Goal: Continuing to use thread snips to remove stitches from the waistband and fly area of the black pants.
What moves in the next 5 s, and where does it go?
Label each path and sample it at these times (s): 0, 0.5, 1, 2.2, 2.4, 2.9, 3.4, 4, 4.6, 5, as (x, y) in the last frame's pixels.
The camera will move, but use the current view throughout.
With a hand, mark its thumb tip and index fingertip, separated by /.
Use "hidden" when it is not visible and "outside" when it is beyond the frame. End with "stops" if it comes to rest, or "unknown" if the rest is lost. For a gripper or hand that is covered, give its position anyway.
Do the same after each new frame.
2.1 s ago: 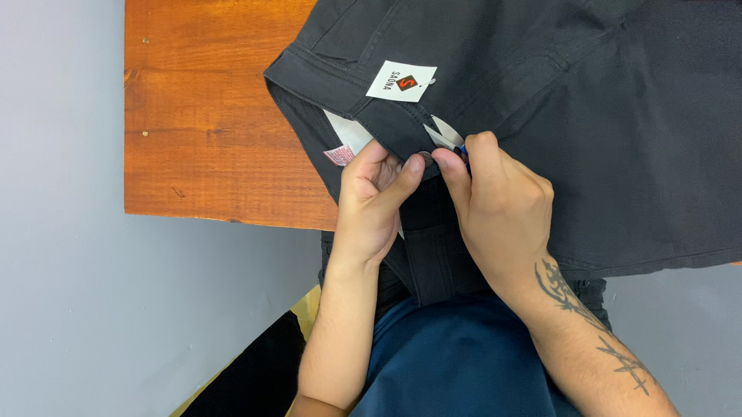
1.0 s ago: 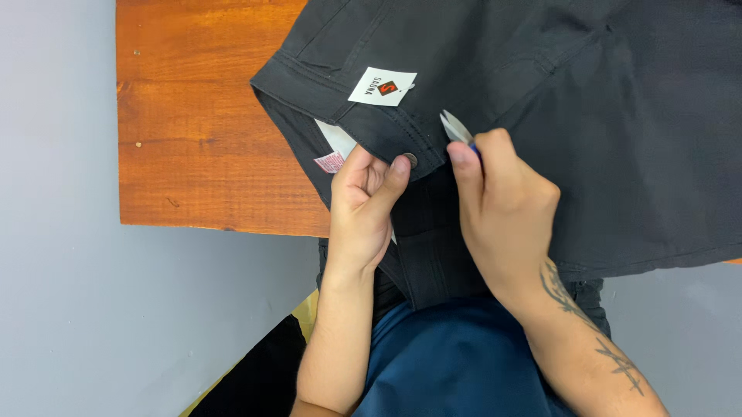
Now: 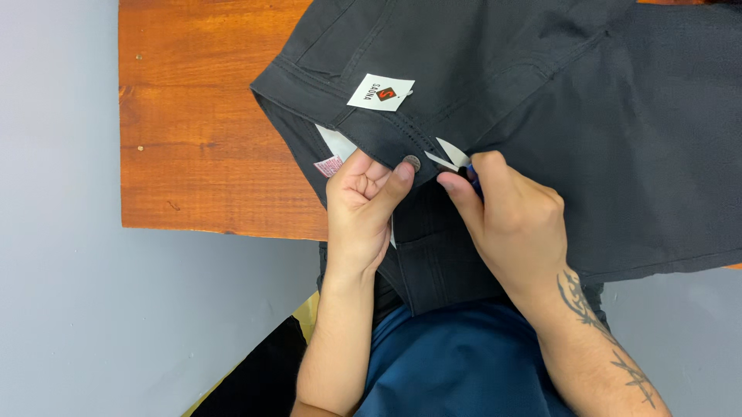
black pants: (504, 122) (498, 119) (526, 91) (570, 92) (593, 86) (535, 81) (386, 29) (390, 23) (389, 39) (406, 39)
blue-handled thread snips: (464, 167) (520, 134) (540, 134) outside outside outside (634, 22) (557, 147) (636, 163) (692, 152)
left hand: (411, 171)/(407, 151) (398, 167)/(359, 167) (478, 232)/(454, 164) (361, 213)/(379, 116) (326, 137)/(328, 42) (314, 136)/(314, 81) (373, 198)/(318, 152) (332, 221)/(321, 173) (331, 242)/(336, 208) (320, 240)/(316, 195)
right hand: (447, 182)/(480, 190) (538, 154)/(523, 170) (521, 147)/(521, 88) outside outside outside outside (533, 137)/(529, 88) (668, 104)/(608, 109) (708, 137)/(689, 132)

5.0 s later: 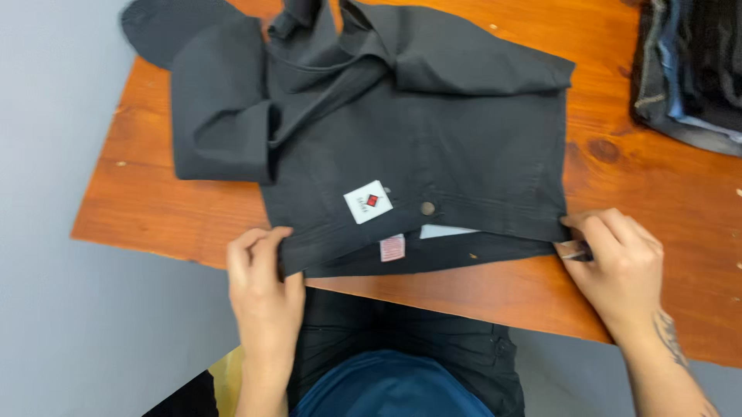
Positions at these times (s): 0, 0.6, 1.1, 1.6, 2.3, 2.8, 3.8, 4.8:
black pants: (388, 127) (395, 149) (402, 172) (402, 169) (401, 163) (433, 159) (454, 167) (476, 170)
blue-handled thread snips: (576, 250) (618, 233) (648, 231) (509, 273) (504, 307) (554, 355) (519, 301) (488, 300)
left hand: (282, 277)/(288, 235) (260, 232)/(279, 205) (282, 251)/(289, 259) (298, 270)/(290, 253) (418, 244)/(420, 256) (468, 222)/(480, 226) (473, 244)/(481, 247) (471, 229)/(465, 232)
right hand: (586, 241)/(574, 236) (595, 215)/(612, 238) (609, 209)/(608, 244) (493, 244)/(487, 230) (505, 258)/(467, 259) (530, 319)/(485, 347) (498, 259)/(488, 267) (481, 302)/(459, 284)

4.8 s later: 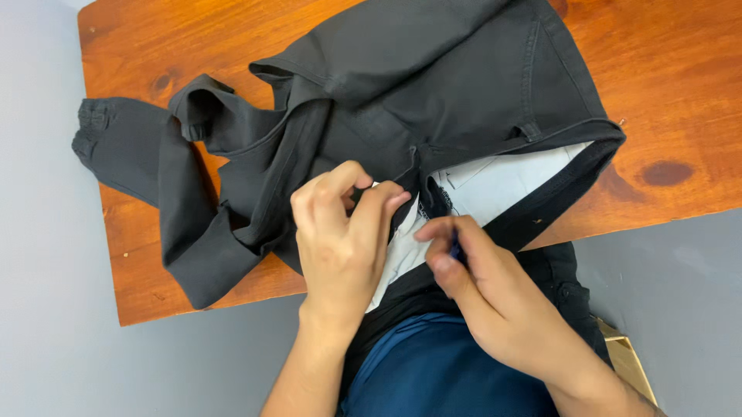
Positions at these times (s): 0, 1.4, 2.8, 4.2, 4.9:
black pants: (371, 127) (370, 130) (367, 131) (372, 148) (363, 109)
blue-handled thread snips: (456, 246) (454, 206) (507, 135) (724, 48) (601, 98)
left hand: (395, 187)/(393, 193) (408, 210)/(410, 208) (420, 207)/(434, 191) (372, 267)/(341, 244) (305, 180)/(289, 193)
right hand: (444, 253)/(425, 241) (446, 223)/(464, 217) (461, 130)/(528, 169) (690, 50)/(666, 93) (570, 80)/(600, 105)

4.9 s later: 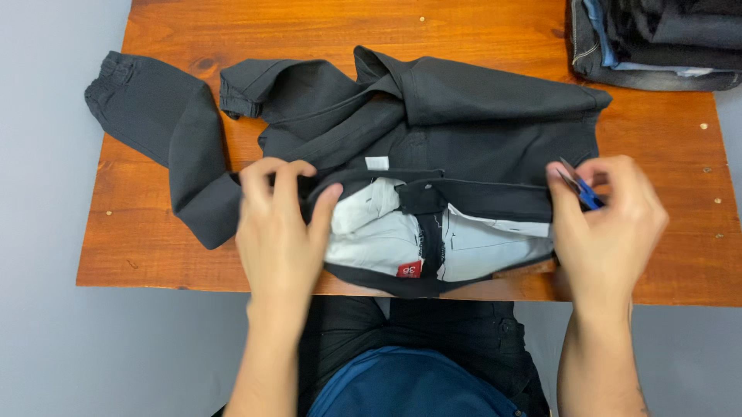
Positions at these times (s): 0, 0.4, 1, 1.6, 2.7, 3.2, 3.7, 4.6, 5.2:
black pants: (400, 145) (413, 156) (425, 158) (411, 160) (394, 164) (386, 155) (383, 171) (413, 173) (405, 173)
blue-handled thread snips: (584, 190) (532, 216) (470, 247) (453, 236) (512, 269) (468, 228) (436, 147) (481, 263) (460, 251)
left hand: (333, 190)/(314, 197) (409, 248)/(437, 236) (418, 229)/(412, 231) (413, 230)/(411, 225) (420, 286)/(417, 271) (336, 236)/(358, 236) (359, 200)/(378, 212) (357, 225)/(379, 213) (343, 218)/(359, 216)
right hand: (564, 170)/(583, 195) (489, 265)/(471, 277) (468, 268)/(485, 259) (439, 243)/(457, 231) (478, 273)/(480, 225) (422, 247)/(436, 200) (402, 174)/(433, 142) (449, 234)/(444, 261) (425, 229)/(417, 242)

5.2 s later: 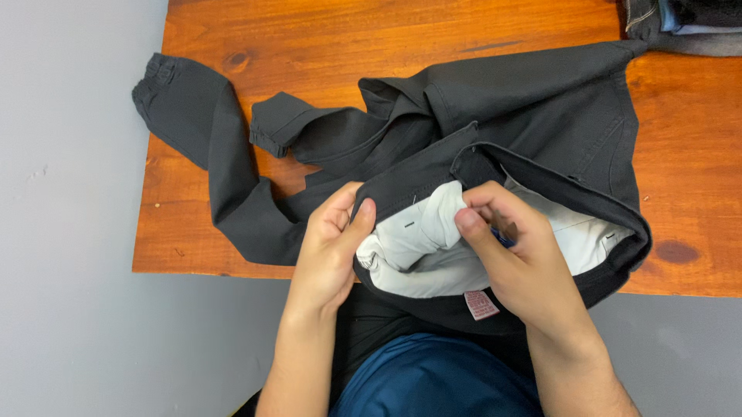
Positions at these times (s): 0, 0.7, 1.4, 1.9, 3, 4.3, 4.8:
black pants: (441, 156) (448, 150) (442, 154) (452, 153) (463, 170) (524, 139) (517, 175)
blue-handled thread snips: (501, 236) (504, 234) (541, 212) (517, 217) (555, 195) hidden (594, 345)
left hand: (377, 204)/(393, 202) (442, 185)/(399, 211) (455, 204)/(473, 206) (434, 177)/(432, 203) (456, 224)/(449, 157) (555, 227)/(560, 190) (444, 118)/(408, 93)
right hand: (462, 214)/(454, 228) (450, 212)/(481, 187) (508, 188)/(495, 190) (489, 189)/(483, 182) (497, 183)/(492, 180) (652, 299)/(611, 296) (500, 325)/(645, 255)

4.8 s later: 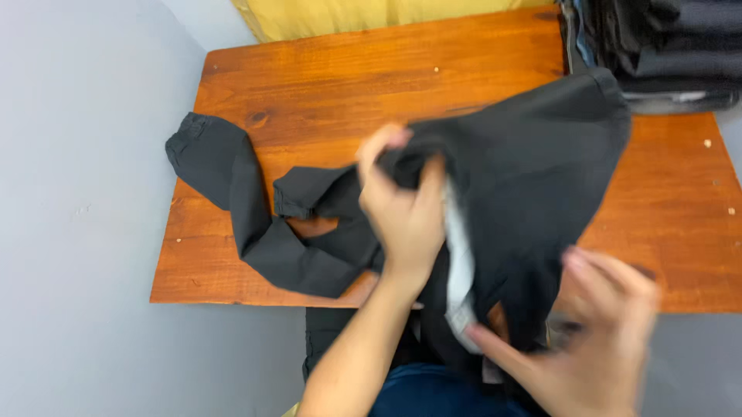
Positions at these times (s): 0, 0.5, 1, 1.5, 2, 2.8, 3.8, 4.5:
black pants: (487, 197) (474, 176) (464, 161) (502, 150) (465, 201) (464, 193) (445, 189) (443, 193)
blue-handled thread snips: (561, 332) hidden hidden hidden (640, 194) hidden (531, 180) (514, 231)

